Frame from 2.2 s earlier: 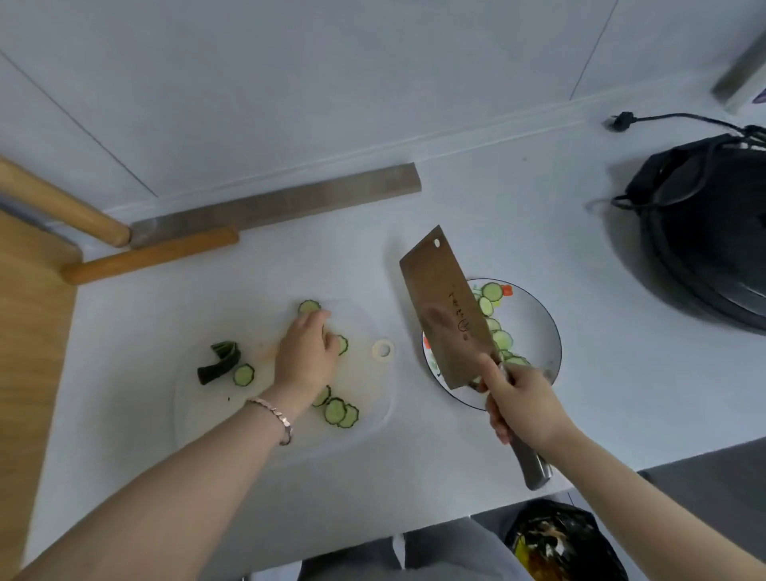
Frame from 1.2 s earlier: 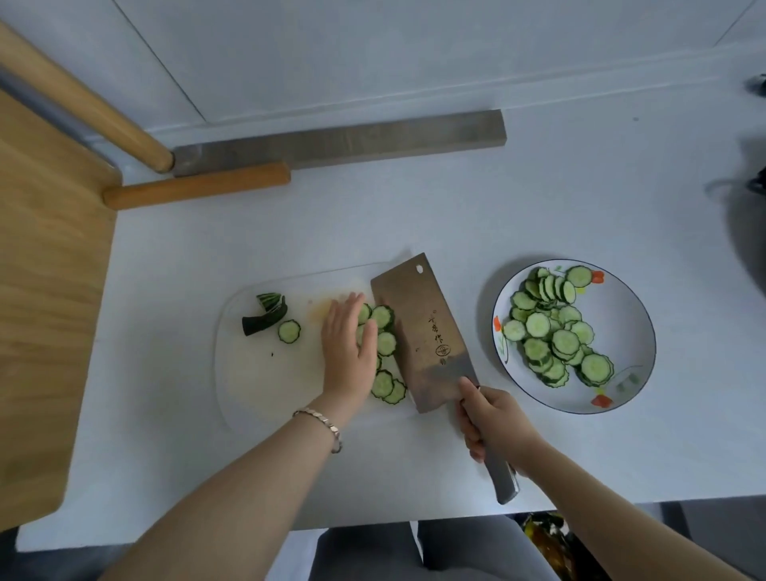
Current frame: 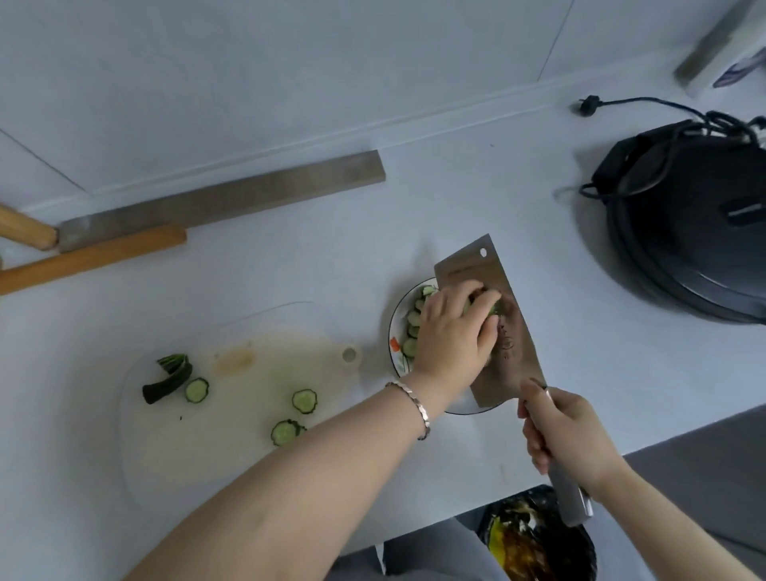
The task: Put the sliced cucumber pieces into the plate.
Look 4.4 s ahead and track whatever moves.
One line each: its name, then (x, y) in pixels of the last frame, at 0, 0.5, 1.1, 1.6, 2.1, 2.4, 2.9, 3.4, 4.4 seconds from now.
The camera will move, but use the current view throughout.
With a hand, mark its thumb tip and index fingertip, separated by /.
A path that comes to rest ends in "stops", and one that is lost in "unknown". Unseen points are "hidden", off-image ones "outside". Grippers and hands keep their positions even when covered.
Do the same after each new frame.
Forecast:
steel cleaver: (505, 341) (514, 330) (398, 379) (356, 417) (332, 406) (310, 408) (337, 393) (504, 358) (361, 399)
small bunch of cucumber slices: (293, 422) (293, 422) (293, 422) (300, 400) (286, 378) (262, 384) (302, 359) hidden hidden
single cucumber slice: (196, 391) (196, 391) (196, 391) (196, 391) (208, 393) (215, 394) (290, 362) hidden hidden
left hand: (490, 317)/(490, 298) (498, 346)/(495, 343) (293, 452)/(277, 389) (307, 418)/(295, 383) (211, 392)/(200, 371) (217, 401)/(205, 379) (288, 370)/(281, 350) (475, 325)/(466, 309) (181, 450)/(155, 413)
right hand: (522, 384)/(523, 422) (536, 371)/(538, 410) (423, 420)/(429, 451) (382, 456)/(390, 487) (357, 443)/(360, 474) (335, 443)/(337, 471) (364, 439)/(366, 464) (522, 409)/(526, 445) (382, 431)/(384, 470)

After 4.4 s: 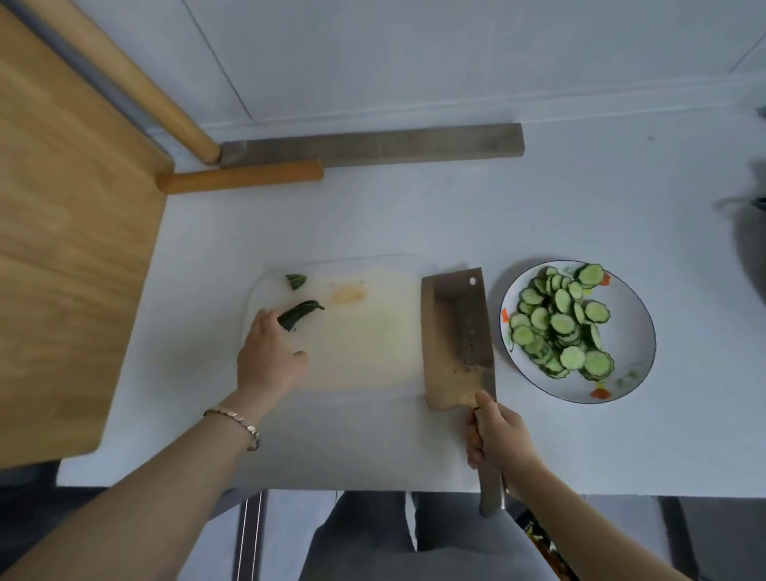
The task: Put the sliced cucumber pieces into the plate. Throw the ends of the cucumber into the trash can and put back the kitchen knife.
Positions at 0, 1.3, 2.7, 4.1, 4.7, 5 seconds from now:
steel cleaver: (462, 357) (347, 327) (487, 373) outside outside outside
long dark cucumber end: (298, 314) (296, 312) (459, 297) hidden hidden hidden
left hand: (296, 355)/(279, 318) (253, 323)/(256, 302) (468, 316)/(488, 296) outside outside (764, 503)/outside
right hand: (476, 392)/(473, 427) (361, 359)/(357, 386) (480, 419)/(470, 458) outside outside outside

